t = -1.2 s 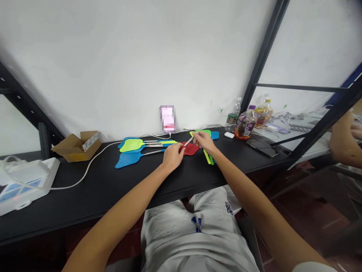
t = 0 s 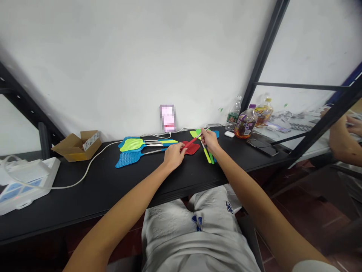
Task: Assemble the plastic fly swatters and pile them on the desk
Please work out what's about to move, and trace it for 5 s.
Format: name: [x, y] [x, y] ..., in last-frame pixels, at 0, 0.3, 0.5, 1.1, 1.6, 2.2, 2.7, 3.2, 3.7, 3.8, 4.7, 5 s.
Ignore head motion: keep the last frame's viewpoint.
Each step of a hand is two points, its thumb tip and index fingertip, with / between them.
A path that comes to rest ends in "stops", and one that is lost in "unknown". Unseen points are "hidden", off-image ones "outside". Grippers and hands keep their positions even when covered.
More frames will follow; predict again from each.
red swatter handle grip: [191, 143] [191, 143] [191, 143] [192, 143] [192, 143] [186, 144] [182, 145] [174, 143] [174, 144] [175, 145] [179, 146] [182, 146]
thin metal swatter rod: [204, 132] [205, 133] [205, 133] [206, 132] [208, 132] [202, 133] [196, 134] [193, 131] [190, 136] [193, 135] [195, 136] [196, 136]
left hand: [186, 149]/[186, 148] [186, 149]/[186, 148] [186, 149]/[186, 148] [186, 148]/[186, 152] [185, 146]/[186, 152] [183, 149]/[182, 147] [183, 147]/[184, 147] [173, 145]/[176, 144] [175, 145]/[177, 144] [177, 145]/[178, 145] [182, 146]/[183, 148] [184, 146]/[185, 147]
right hand: [200, 126]/[204, 134] [203, 125]/[204, 133] [203, 124]/[205, 133] [205, 126]/[206, 133] [210, 126]/[209, 131] [203, 125]/[204, 131] [194, 134]/[196, 136] [194, 135]/[194, 136] [192, 139]/[193, 141] [193, 138]/[195, 139] [196, 135]/[195, 135] [193, 137]/[193, 139]

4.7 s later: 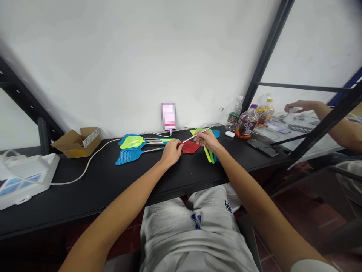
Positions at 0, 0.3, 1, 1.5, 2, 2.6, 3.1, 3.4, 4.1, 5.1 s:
red fly swatter head: [190, 147] [190, 147] [190, 147] [190, 147] [188, 145] [198, 133] [200, 132] [200, 132] [201, 135] [204, 118]
thin metal swatter rod: [196, 135] [197, 135] [192, 138] [189, 139] [182, 138] [182, 137] [184, 137] [184, 137] [187, 143] [193, 137]
left hand: [182, 144]/[183, 147] [184, 144]/[185, 145] [183, 145]/[183, 146] [183, 145]/[183, 146] [177, 144]/[177, 145] [179, 142]/[177, 147] [179, 142]/[178, 147] [180, 143]/[179, 148] [181, 147]/[180, 152] [190, 148]/[189, 152]
right hand: [196, 134]/[196, 134] [194, 136]/[193, 137] [199, 128]/[199, 133] [195, 130]/[192, 136] [185, 152]/[189, 140] [199, 131]/[200, 132] [202, 130]/[204, 132] [202, 129]/[204, 132] [202, 130]/[204, 134] [193, 133]/[194, 137]

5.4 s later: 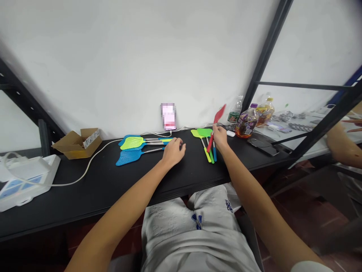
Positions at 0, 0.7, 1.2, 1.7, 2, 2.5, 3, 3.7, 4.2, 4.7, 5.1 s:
red fly swatter head: [219, 114] [203, 130] [207, 129] [205, 132] [206, 133] [203, 132] [196, 133] [193, 133] stops
red swatter handle grip: [210, 144] [214, 154] [208, 153] [209, 154] [208, 154] [209, 155] hidden hidden hidden hidden hidden
thin metal swatter rod: [214, 130] [208, 141] [207, 143] [208, 143] [207, 143] [206, 141] [204, 140] hidden hidden hidden hidden
blue fly swatter: [130, 156] [130, 156] [131, 178] [131, 178] [131, 178] [131, 178] [132, 178] [152, 127] [191, 123] [207, 122] [216, 122]
bunch of green and blue fly swatters: [203, 133] [203, 133] [203, 133] [203, 133] [203, 133] [199, 134] [195, 134] stops
left hand: [184, 145]/[183, 146] [177, 149]/[172, 147] [179, 150]/[176, 148] [179, 150]/[177, 148] [179, 150]/[177, 148] [179, 150]/[177, 148] [180, 150]/[178, 150] [198, 163]/[194, 160] [197, 174]/[195, 173] [195, 158]/[201, 150] [186, 149]/[188, 145]
right hand: [212, 124]/[212, 131] [206, 139]/[209, 140] [206, 139]/[210, 136] [207, 141]/[208, 138] [205, 136]/[216, 135] [201, 144]/[210, 136] [203, 144]/[207, 137] [191, 135]/[192, 139] [191, 134]/[189, 144] [200, 127]/[200, 132] [201, 125]/[200, 132]

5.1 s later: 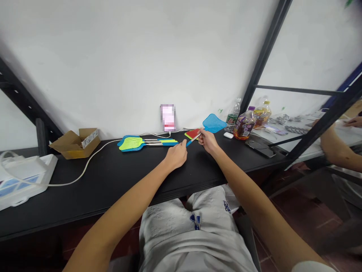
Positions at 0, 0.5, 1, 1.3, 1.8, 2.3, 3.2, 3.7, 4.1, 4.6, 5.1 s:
blue fly swatter: [214, 123] [212, 126] [213, 126] [227, 127] [204, 130] [195, 133] [188, 130] [196, 131] [195, 136] stops
left hand: [185, 150]/[187, 146] [187, 148]/[185, 148] [188, 149]/[186, 149] [186, 149]/[184, 149] [184, 143]/[184, 143] [185, 146]/[186, 146] [180, 143]/[180, 147] [185, 145]/[184, 151] [186, 146]/[182, 153] [183, 148]/[180, 152] [180, 146]/[179, 150]
right hand: [200, 126]/[199, 133] [198, 127]/[198, 135] [201, 126]/[202, 133] [214, 127]/[213, 131] [192, 134]/[191, 142] [197, 129]/[197, 138] [193, 132]/[199, 139] [201, 126]/[193, 136] [199, 129]/[201, 133] [197, 133]/[199, 133] [195, 133]/[198, 134]

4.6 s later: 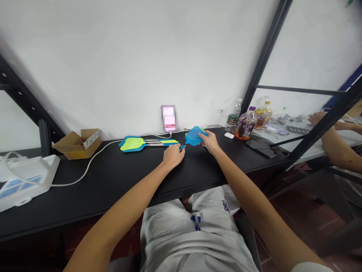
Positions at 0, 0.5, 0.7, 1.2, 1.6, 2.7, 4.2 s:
blue fly swatter: [195, 136] [193, 136] [192, 136] [194, 136] [192, 136] [208, 126] [221, 125]
right hand: [197, 133]/[200, 134] [195, 133]/[199, 135] [195, 134]/[198, 135] [196, 134]/[197, 134] [194, 135]/[195, 133] [196, 130]/[195, 135] [209, 124]/[207, 132]

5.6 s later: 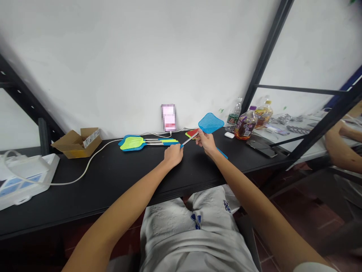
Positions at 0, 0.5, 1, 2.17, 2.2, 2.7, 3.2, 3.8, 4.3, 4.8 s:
blue fly swatter: [210, 123] [210, 122] [216, 113] [190, 135] stops
blue fly swatter: [132, 149] [132, 149] [132, 149] [132, 150] [132, 150] [127, 154] [118, 174] [170, 135] [167, 142] [201, 123]
left hand: [182, 147]/[181, 151] [183, 148]/[183, 148] [182, 149]/[180, 144] [182, 151]/[177, 147] [182, 150]/[178, 147] [180, 151]/[175, 152] [180, 149]/[178, 153] [210, 177]/[201, 174] [214, 182]/[203, 177] [207, 162]/[201, 163]
right hand: [199, 128]/[197, 134] [186, 139]/[186, 141] [200, 130]/[201, 137] [201, 147]/[201, 145] [201, 147]/[201, 145] [201, 147]/[201, 143] [201, 141]/[201, 143] [189, 135]/[184, 148] [186, 150]/[180, 151] [199, 127]/[198, 134]

